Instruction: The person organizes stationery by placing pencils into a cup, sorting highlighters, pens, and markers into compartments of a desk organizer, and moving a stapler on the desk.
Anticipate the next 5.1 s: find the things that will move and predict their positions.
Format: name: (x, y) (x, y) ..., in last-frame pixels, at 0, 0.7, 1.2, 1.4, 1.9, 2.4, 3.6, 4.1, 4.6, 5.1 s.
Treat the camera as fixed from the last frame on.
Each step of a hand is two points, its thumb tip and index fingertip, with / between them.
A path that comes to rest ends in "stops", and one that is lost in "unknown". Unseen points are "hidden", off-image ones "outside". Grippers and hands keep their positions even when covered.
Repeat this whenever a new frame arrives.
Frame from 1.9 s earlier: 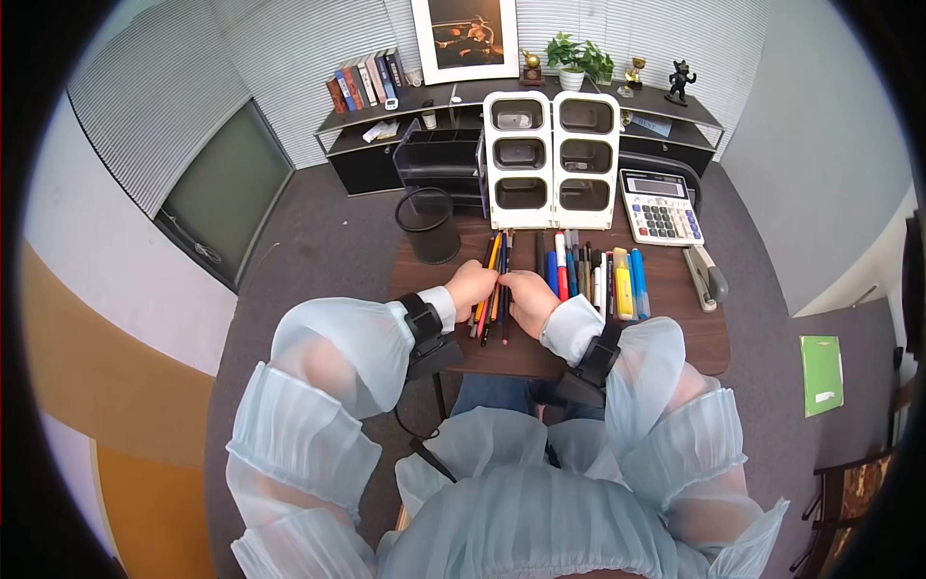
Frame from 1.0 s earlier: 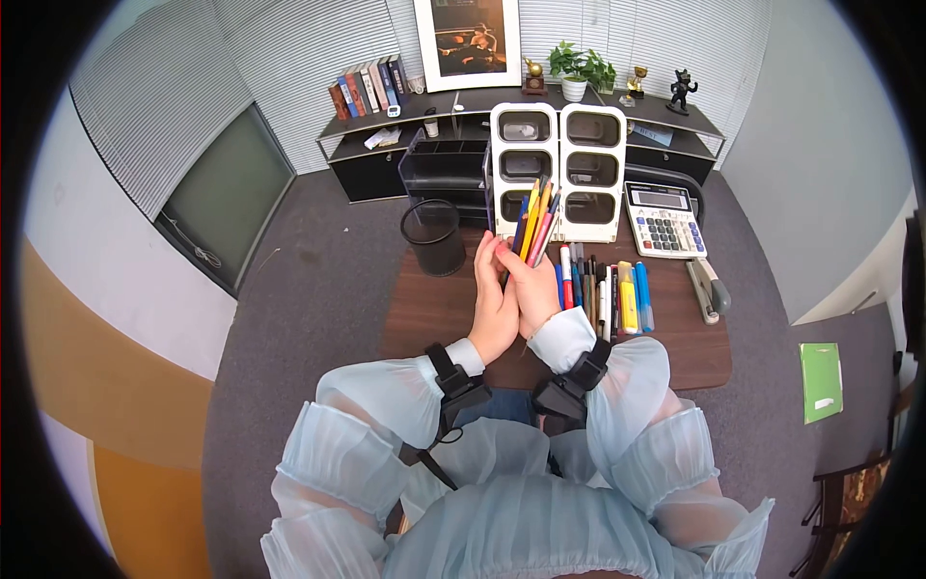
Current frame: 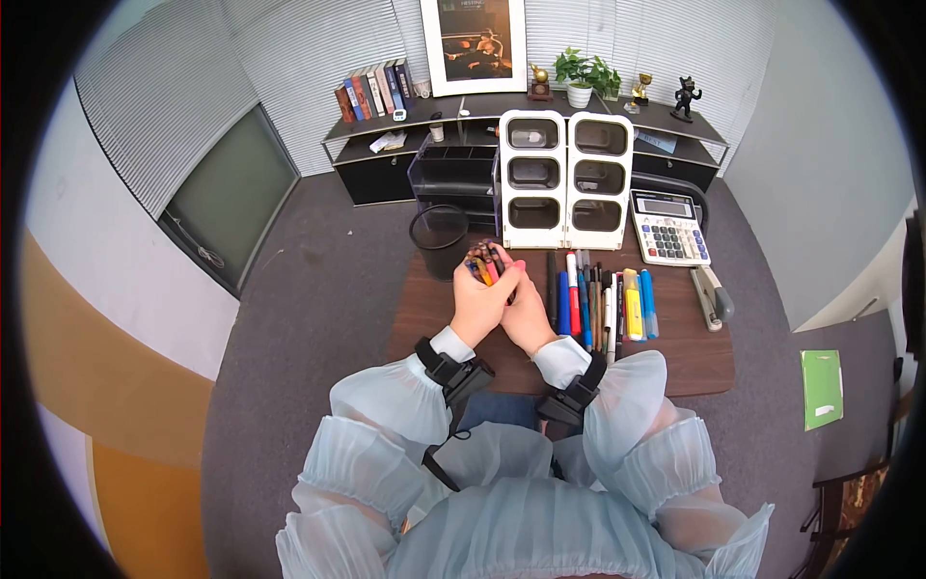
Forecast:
bunch of colored pencils: (488, 271) (419, 204) (432, 225) (442, 227) stops
left hand: (518, 268)/(506, 261) (439, 180)/(426, 173) (438, 195)/(413, 173) (430, 191)/(404, 174) (364, 179)/(406, 174) (361, 189)/(401, 179) (575, 347)/(559, 302) (565, 334)/(554, 289) (562, 305)/(558, 266) (561, 240)/(567, 235)
right hand: (486, 295)/(499, 261) (581, 299)/(590, 257) (648, 237)/(653, 215) (653, 225)/(656, 205) (635, 228)/(648, 207) (623, 229)/(644, 212) (633, 304)/(659, 258) (625, 310)/(652, 255) (619, 309)/(650, 251) (616, 309)/(646, 251)

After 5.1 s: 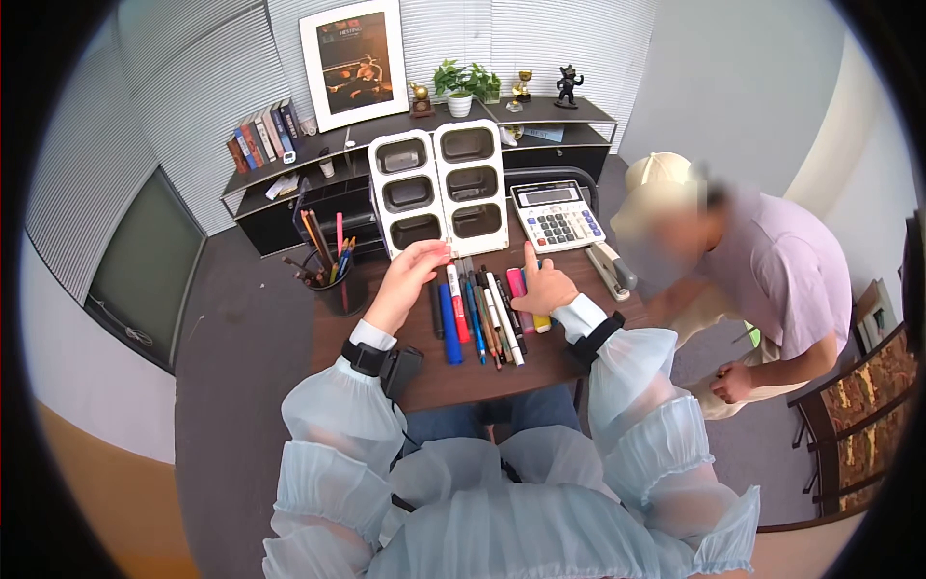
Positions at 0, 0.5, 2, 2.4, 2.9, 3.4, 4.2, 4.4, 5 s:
pink highlighter: (519, 297) (520, 294) (535, 265) (491, 252) (441, 263) (436, 268) (423, 282) (417, 290) (430, 277)
wide blue highlighter: hidden hidden (543, 277) (491, 269) (452, 280) (449, 277) (438, 272) (423, 272) (438, 261)
yellow and slim blue highlighters: (540, 303) (543, 298) (550, 275) (506, 274) (460, 276) (458, 277) (447, 272) (434, 273) (446, 265)
left hand: (437, 253)/(445, 246) (429, 259)/(438, 258) (420, 258)/(430, 259) (420, 258)/(431, 259) (430, 260)/(433, 254) (426, 263)/(433, 252) (418, 260)/(422, 246) (410, 260)/(419, 250) (426, 262)/(434, 247)
right hand: (515, 305)/(533, 243) (514, 305)/(533, 242) (530, 263)/(540, 235) (495, 238)/(479, 248) (438, 250)/(456, 243) (439, 257)/(461, 241) (430, 257)/(452, 231) (412, 260)/(434, 225) (430, 252)/(458, 217)

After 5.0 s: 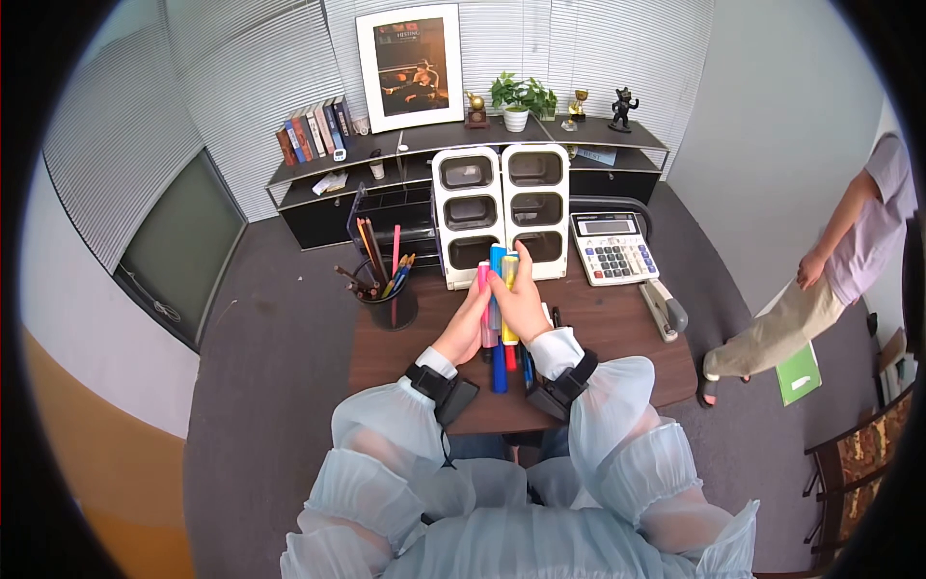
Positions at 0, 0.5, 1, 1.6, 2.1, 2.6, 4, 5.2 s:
pink highlighter: (486, 301) (489, 300) (473, 286) (461, 288) (468, 281) (466, 291) (460, 283) (478, 299)
wide blue highlighter: (496, 285) (502, 284) (491, 275) (477, 279) (487, 276) (478, 279) (461, 276) (553, 183)
yellow and slim blue highlighters: (509, 295) (510, 298) (495, 290) (485, 280) (492, 278) (548, 219) (530, 181) (530, 181)
left hand: (484, 286)/(492, 270) (517, 321)/(494, 272) (504, 316)/(492, 271) (493, 299)/(487, 274) (503, 299)/(494, 268) (495, 293)/(488, 271) (485, 287)/(483, 277) (477, 281)/(493, 281)
right hand: (490, 276)/(521, 243) (499, 273)/(518, 247) (488, 297)/(502, 264) (493, 317)/(500, 292) (501, 317)/(500, 299) (559, 254)/(548, 255) (484, 326)/(487, 311) (580, 194)/(583, 199)

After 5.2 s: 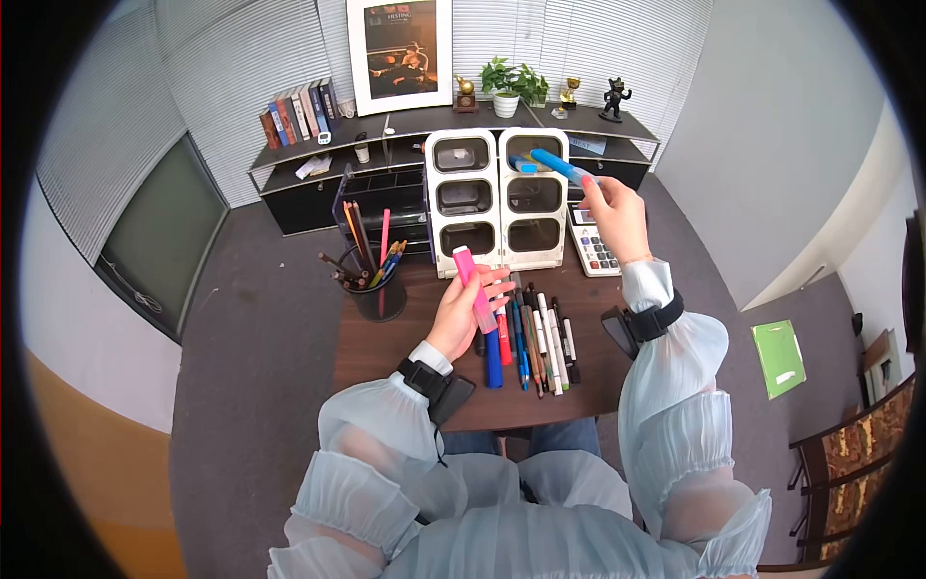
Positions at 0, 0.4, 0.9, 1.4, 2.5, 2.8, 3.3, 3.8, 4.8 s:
pink highlighter: (475, 289) (475, 289) (475, 284) (561, 154) (533, 153) stops
wide blue highlighter: (563, 168) (535, 155) (548, 162) stops
left hand: (473, 270)/(489, 270) (472, 271)/(489, 269) (460, 263)/(490, 262) (459, 262)/(506, 271) (453, 260)/(488, 268) stops
right hand: (585, 181)/(587, 187) (555, 159)/(566, 167) (498, 335)/(488, 300) (587, 171)/(592, 156) (529, 204)/(535, 161) (541, 249)/(546, 236) (530, 325)/(537, 286) (557, 312)/(553, 283) (538, 339)/(544, 284)

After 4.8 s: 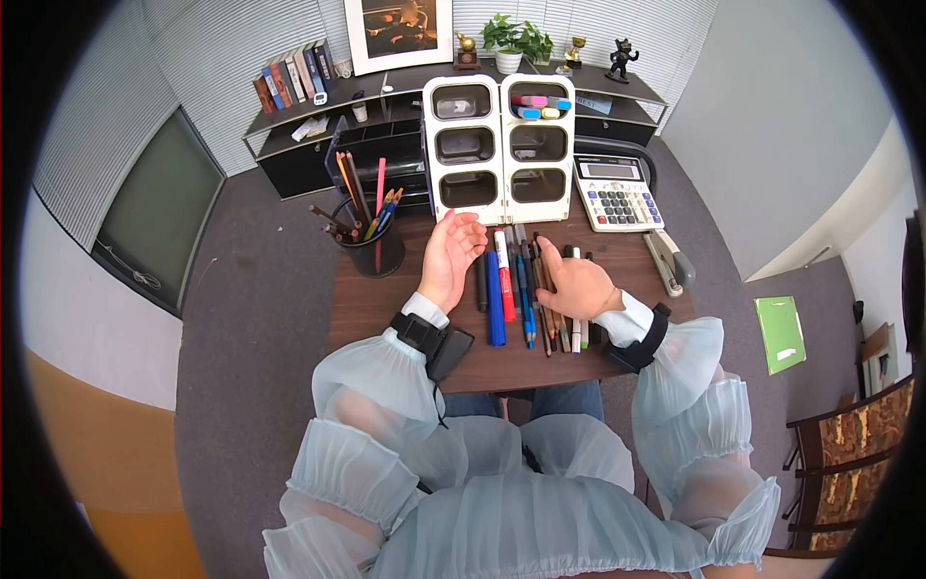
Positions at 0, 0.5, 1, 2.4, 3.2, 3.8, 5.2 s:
bunch of dark pencils: (543, 292) (542, 293) (544, 298) (539, 297) (551, 299) (554, 255) (515, 272)
brown pens: (556, 307) (562, 308) (572, 313) (559, 286) (552, 283) (583, 289) (557, 306)
right hand: (543, 295)/(550, 237) (546, 287)/(554, 228) (544, 283)/(551, 221) (538, 291)/(541, 244) (541, 290)/(537, 234) (556, 250)/(554, 242) (509, 255)/(499, 248)

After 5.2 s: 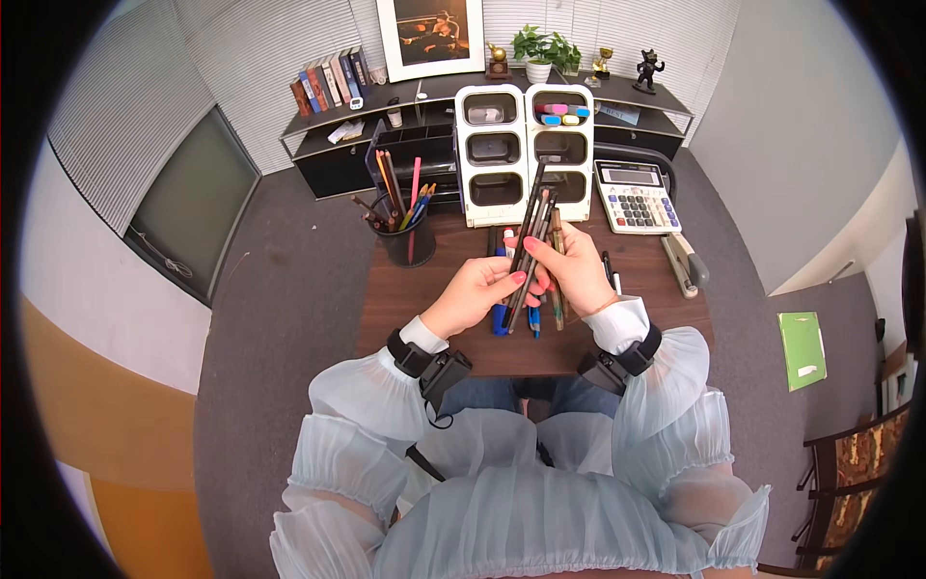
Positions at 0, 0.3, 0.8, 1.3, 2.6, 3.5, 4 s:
bunch of dark pencils: (528, 250) (531, 254) (531, 266) (545, 256) (528, 310) (531, 271) (532, 289)
brown pens: (557, 269) (561, 269) (563, 274) (578, 266) (567, 318) (584, 285) (571, 321)
left hand: (523, 276)/(538, 278) (521, 273)/(540, 279) (516, 276)/(541, 283) (499, 259)/(513, 259) (518, 279)/(546, 288) (534, 297)/(539, 302) (527, 293)/(538, 299)
right hand: (527, 243)/(519, 238) (535, 234)/(527, 233) (537, 244)/(532, 242) (557, 242)/(553, 236) (540, 327)/(523, 322) (559, 251)/(551, 245) (542, 339)/(520, 329)

